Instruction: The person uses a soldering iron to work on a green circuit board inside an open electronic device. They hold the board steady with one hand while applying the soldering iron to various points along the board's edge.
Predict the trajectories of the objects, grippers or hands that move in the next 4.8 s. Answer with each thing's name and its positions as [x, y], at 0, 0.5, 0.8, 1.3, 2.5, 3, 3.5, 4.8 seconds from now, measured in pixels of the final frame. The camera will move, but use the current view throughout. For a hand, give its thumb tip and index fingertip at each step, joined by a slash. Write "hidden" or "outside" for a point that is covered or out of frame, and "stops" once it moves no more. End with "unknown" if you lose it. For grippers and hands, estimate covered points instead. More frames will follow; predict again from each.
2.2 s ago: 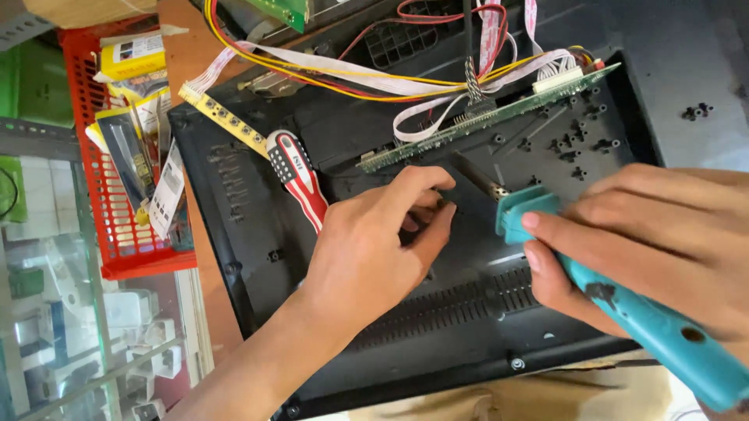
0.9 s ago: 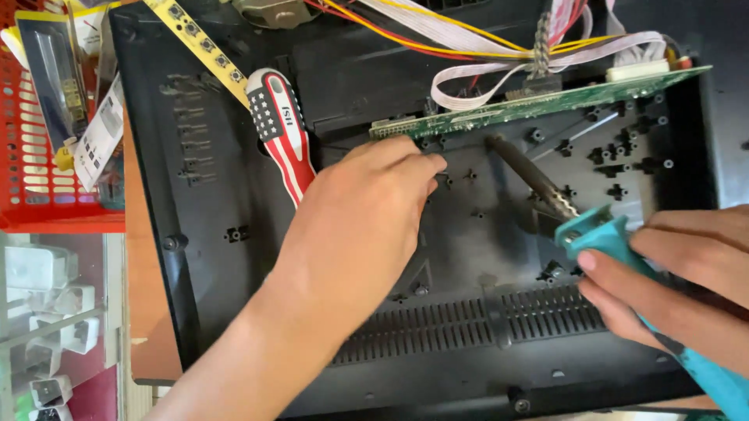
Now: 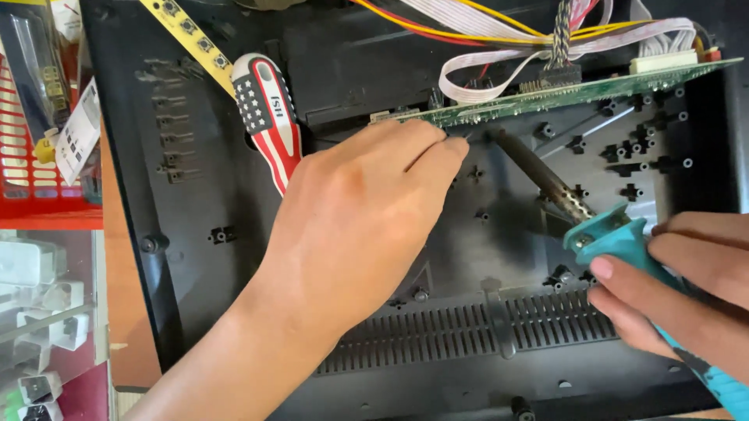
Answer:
teal-handled soldering iron: [620, 246] [608, 248] [615, 249] [613, 252] [613, 258] [614, 257] [611, 256] [616, 262]
left hand: [399, 169]/[429, 178] [446, 130]/[457, 143] [448, 129]/[459, 138] [455, 127]/[460, 152] [468, 126]/[439, 202] [453, 133]/[463, 152] [449, 136]/[460, 150] [438, 151]/[469, 149]
right hand: [624, 311]/[589, 253] [618, 322]/[585, 256] [625, 335]/[580, 263] [631, 331]/[589, 272] [619, 331]/[589, 285] [619, 330]/[591, 285] [615, 323]/[589, 280] [620, 334]/[592, 288]

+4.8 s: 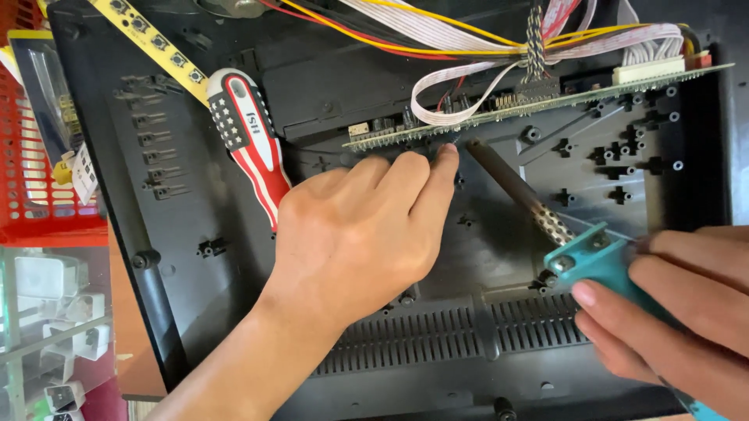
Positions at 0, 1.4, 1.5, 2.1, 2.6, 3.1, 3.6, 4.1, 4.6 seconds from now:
teal-handled soldering iron: [603, 267] [611, 260] [607, 262] [601, 258] [604, 259] [603, 258] [601, 260] [605, 269] [613, 281]
left hand: [410, 162]/[443, 158] [379, 156]/[390, 210] [377, 153]/[390, 209] [374, 141]/[392, 201] [370, 145]/[394, 203] [384, 137]/[399, 203] [381, 143]/[399, 208] [413, 125]/[372, 200] [424, 129]/[385, 199]
right hand: [609, 339]/[576, 295] [616, 335]/[584, 283] [612, 336]/[582, 286] [619, 342]/[578, 289] [619, 333]/[578, 285] [610, 335]/[580, 287] [620, 350]/[579, 298] [610, 359]/[578, 301] [604, 353]/[582, 297]

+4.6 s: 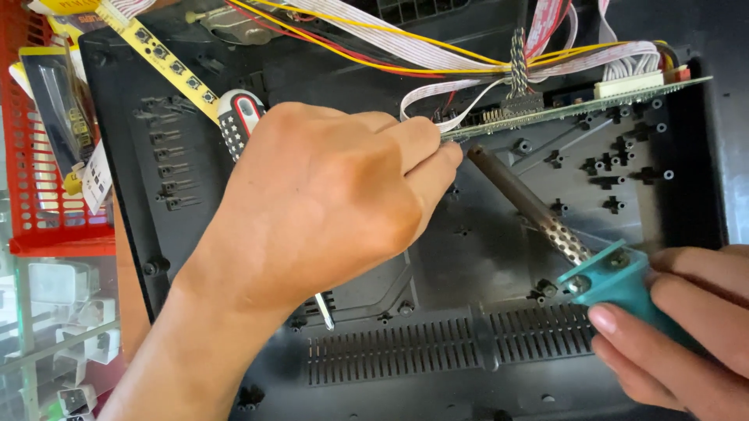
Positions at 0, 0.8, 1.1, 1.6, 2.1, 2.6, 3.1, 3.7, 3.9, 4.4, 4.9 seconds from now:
teal-handled soldering iron: [619, 288] [622, 296] [622, 296] [614, 298] [617, 303] [625, 300] [640, 306] stops
left hand: [422, 136]/[385, 201] [383, 122]/[343, 193] [372, 120]/[371, 171] [380, 127]/[380, 168] [370, 138]/[390, 174] [381, 130]/[400, 168] [462, 125]/[412, 196] [451, 121]/[424, 181] [449, 118]/[415, 188] [453, 122]/[420, 185] [453, 120]/[421, 185]
right hand: [614, 363]/[587, 303] [609, 369]/[598, 313] [607, 369]/[596, 312] [604, 370]/[588, 313] [614, 378]/[593, 314] [616, 380]/[600, 326] [637, 383]/[624, 328] [629, 388]/[614, 326] [623, 387]/[608, 320] [624, 392]/[606, 327] [630, 387]/[615, 331]

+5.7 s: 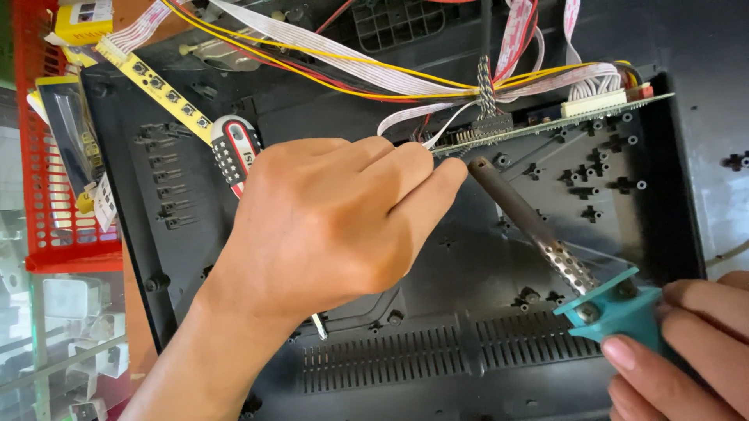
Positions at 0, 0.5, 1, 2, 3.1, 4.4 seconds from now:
left hand: [427, 143]/[397, 214] [425, 147]/[406, 210] [438, 146]/[411, 206] [460, 153]/[419, 202] [451, 148]/[429, 197] [465, 150]/[434, 198]
right hand: [618, 391]/[604, 334] [620, 387]/[605, 331] [627, 384]/[616, 330] [629, 382]/[614, 327] [629, 391]/[617, 333] [644, 381]/[629, 325]

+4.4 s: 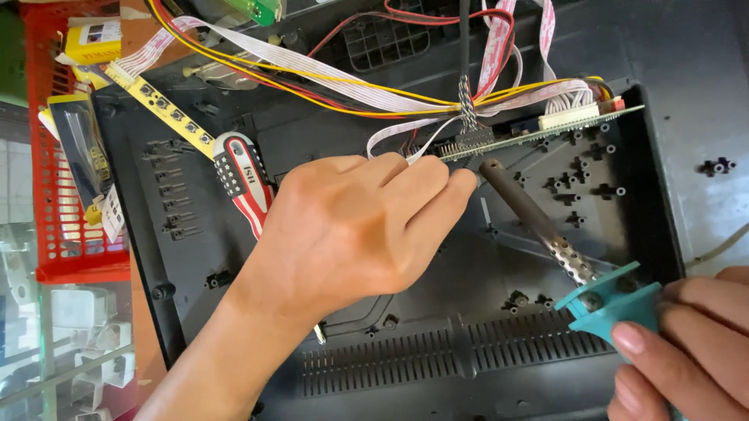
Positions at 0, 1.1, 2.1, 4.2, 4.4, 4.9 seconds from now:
teal-handled soldering iron: [623, 311] [622, 312] [624, 313] hidden [641, 315] [609, 315]
left hand: [449, 160]/[423, 206] [449, 162]/[430, 206] [430, 161]/[423, 219] [452, 159]/[436, 212] [451, 166]/[440, 213] [464, 190]/[443, 215]

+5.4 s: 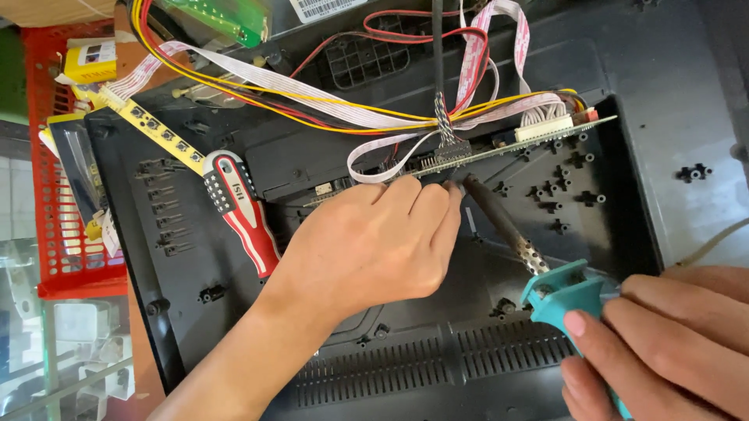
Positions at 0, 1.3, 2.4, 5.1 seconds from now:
teal-handled soldering iron: [571, 305] [564, 303] [580, 295] [674, 240]
left hand: [451, 190]/[419, 237] [458, 196]/[426, 251] [466, 201]/[443, 233] [521, 212]/[511, 206]
right hand: [578, 371]/[578, 322] [567, 371]/[574, 318] [589, 345]/[590, 302] [738, 259]/[687, 241]

